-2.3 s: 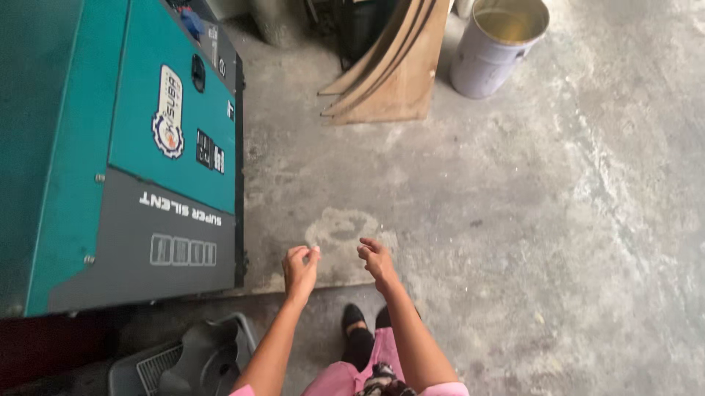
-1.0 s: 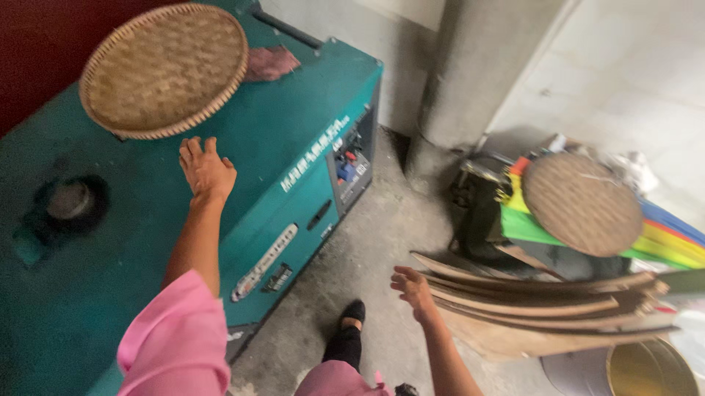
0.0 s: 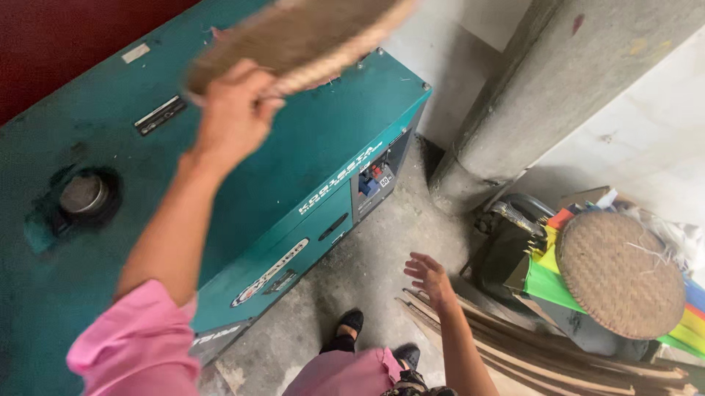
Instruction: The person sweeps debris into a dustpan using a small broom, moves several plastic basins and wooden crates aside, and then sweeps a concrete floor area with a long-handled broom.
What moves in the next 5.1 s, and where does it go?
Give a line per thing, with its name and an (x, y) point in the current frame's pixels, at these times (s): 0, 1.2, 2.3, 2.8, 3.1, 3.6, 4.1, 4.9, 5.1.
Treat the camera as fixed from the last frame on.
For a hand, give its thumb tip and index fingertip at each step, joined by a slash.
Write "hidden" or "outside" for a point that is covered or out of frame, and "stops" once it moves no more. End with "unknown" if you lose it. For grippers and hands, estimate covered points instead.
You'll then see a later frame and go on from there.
round woven bamboo tray: (300, 46) (677, 284) (652, 284) stops
dirty pink rag: (305, 76) (305, 76) (270, 59) (395, 7) (496, 94) (591, 283) outside outside outside
left hand: (279, 102)/(270, 91) (535, 267)/(529, 251) (287, 89)/(286, 80) (371, 8)/(374, 7) (478, 66)/(488, 62) (582, 266)/(588, 265) (634, 386)/(635, 380) outside outside
right hand: (419, 262)/(412, 254) (667, 343)/(660, 329) (477, 254)/(474, 254) (477, 249)/(475, 247) (502, 274)/(499, 270) (565, 391)/(564, 382) outside outside outside

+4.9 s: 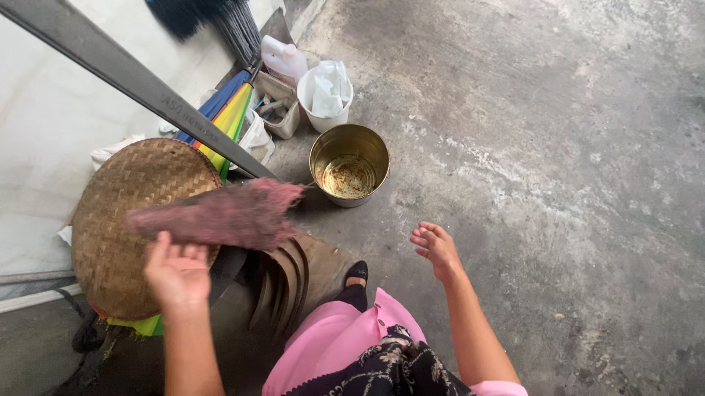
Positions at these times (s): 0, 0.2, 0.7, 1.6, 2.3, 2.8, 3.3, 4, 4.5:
dirty pink rag: (226, 216) (104, 211) (168, 205) (178, 192) (178, 192) hidden hidden hidden hidden
blue long-handled broom with black bristles: (182, 13) (182, 13) (182, 13) (182, 13) (182, 13) (182, 13) (182, 13) (182, 13) outside
left hand: (167, 236)/(159, 235) (64, 247)/(77, 238) (144, 225)/(115, 235) (108, 138)/(71, 156) (119, 128)/(116, 152) (406, 41)/(398, 47) (450, 50)/(452, 42) outside outside
right hand: (423, 231)/(420, 225) (401, 213)/(398, 208) (430, 189)/(426, 189) (434, 125)/(428, 127) (414, 86)/(409, 87) (453, 78)/(449, 79) (495, 109)/(491, 108) (440, 24)/(432, 26) outside/(364, 4)

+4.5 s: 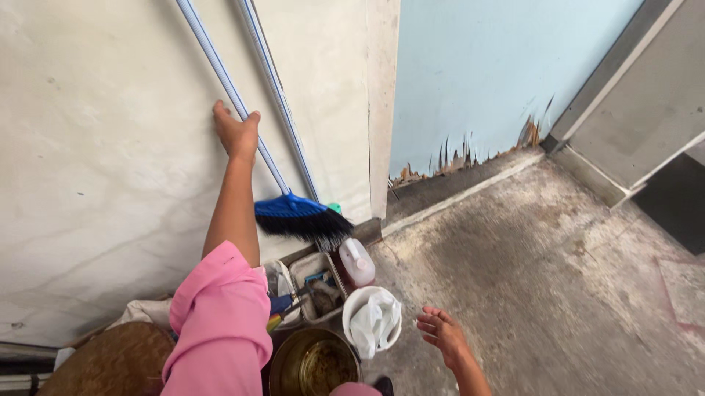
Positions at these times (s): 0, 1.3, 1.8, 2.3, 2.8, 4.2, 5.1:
blue long-handled broom with black bristles: (251, 130) (357, 164) (532, 372) (458, 367) (413, 316) outside (434, 383)
left hand: (256, 114)/(219, 101) (393, 138)/(388, 165) (533, 362)/(530, 354) (441, 315)/(448, 297) (406, 294)/(408, 282) (449, 299)/(453, 289) (440, 289)/(443, 279)
right hand: (430, 316)/(424, 310) (484, 312)/(502, 297) outside outside (425, 321)/(423, 325) outside outside

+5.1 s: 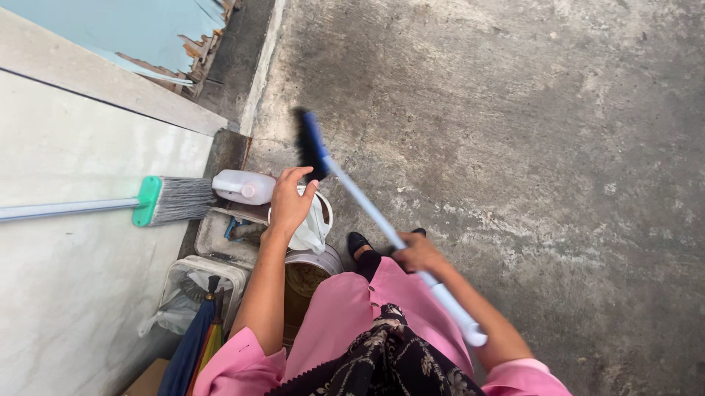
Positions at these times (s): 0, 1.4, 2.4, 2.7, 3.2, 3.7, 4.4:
blue long-handled broom with black bristles: (380, 222) (382, 91) (349, 20) (343, 73) (335, 41) (388, 19) outside
left hand: (314, 182)/(310, 168) (294, 63)/(286, 55) outside outside outside outside outside
right hand: (397, 256)/(393, 242) (406, 114)/(394, 98) (370, 73)/(377, 60) (359, 103)/(358, 90) (352, 92)/(358, 78) (387, 55)/(400, 37) outside

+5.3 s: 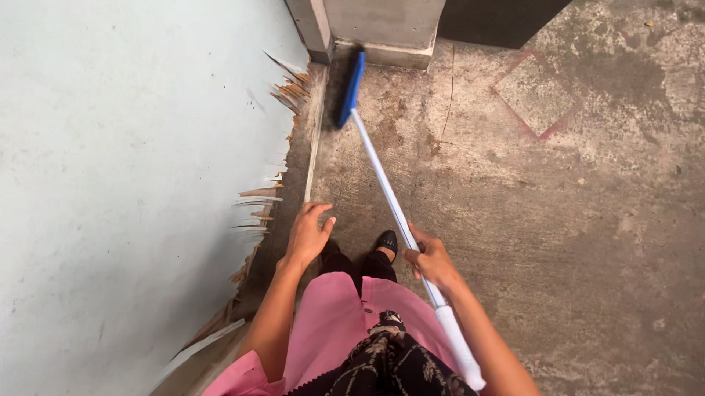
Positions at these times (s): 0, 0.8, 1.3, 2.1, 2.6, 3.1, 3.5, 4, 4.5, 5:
blue long-handled broom with black bristles: (397, 209) (345, 167) (334, 166) (354, 171) (398, 185) (382, 201) (413, 134) (398, 192) (434, 231) (356, 253)
left hand: (332, 219)/(330, 206) (296, 147)/(297, 133) (296, 138)/(298, 127) (298, 138)/(303, 126) (317, 140)/(323, 128) (334, 142)/(342, 130) (331, 153)/(338, 142) (356, 163)/(363, 153) (370, 163)/(377, 151) (382, 167)/(389, 156)
right hand: (408, 253)/(409, 224) (344, 208)/(354, 184) (333, 207)/(345, 186) (340, 213)/(356, 197) (380, 219)/(392, 207) (371, 235)/(381, 221) (396, 157)/(411, 150) (377, 249)/(398, 232) (408, 268)/(426, 253) (358, 295)/(362, 269)

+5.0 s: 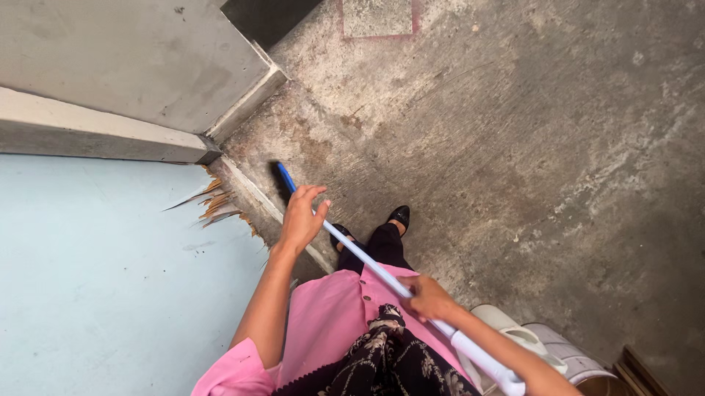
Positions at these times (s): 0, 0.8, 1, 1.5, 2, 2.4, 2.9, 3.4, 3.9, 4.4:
blue long-handled broom with black bristles: (380, 273) (375, 256) (398, 212) (403, 193) (396, 130) (340, 90) (324, 88) (360, 61) outside outside
left hand: (327, 202)/(324, 188) (336, 191)/(333, 177) (337, 186)/(331, 172) (358, 180)/(352, 166) (322, 120)/(318, 105) (293, 61)/(292, 49) (290, 53)/(293, 40) (294, 39)/(295, 27) outside outside
right hand: (413, 301)/(396, 278) (402, 286)/(385, 261) (425, 246)/(415, 229) (430, 247)/(425, 216) (408, 178)/(413, 158) (349, 126)/(350, 112) (333, 130)/(333, 114) (364, 103)/(372, 83) (424, 40)/(434, 26) outside

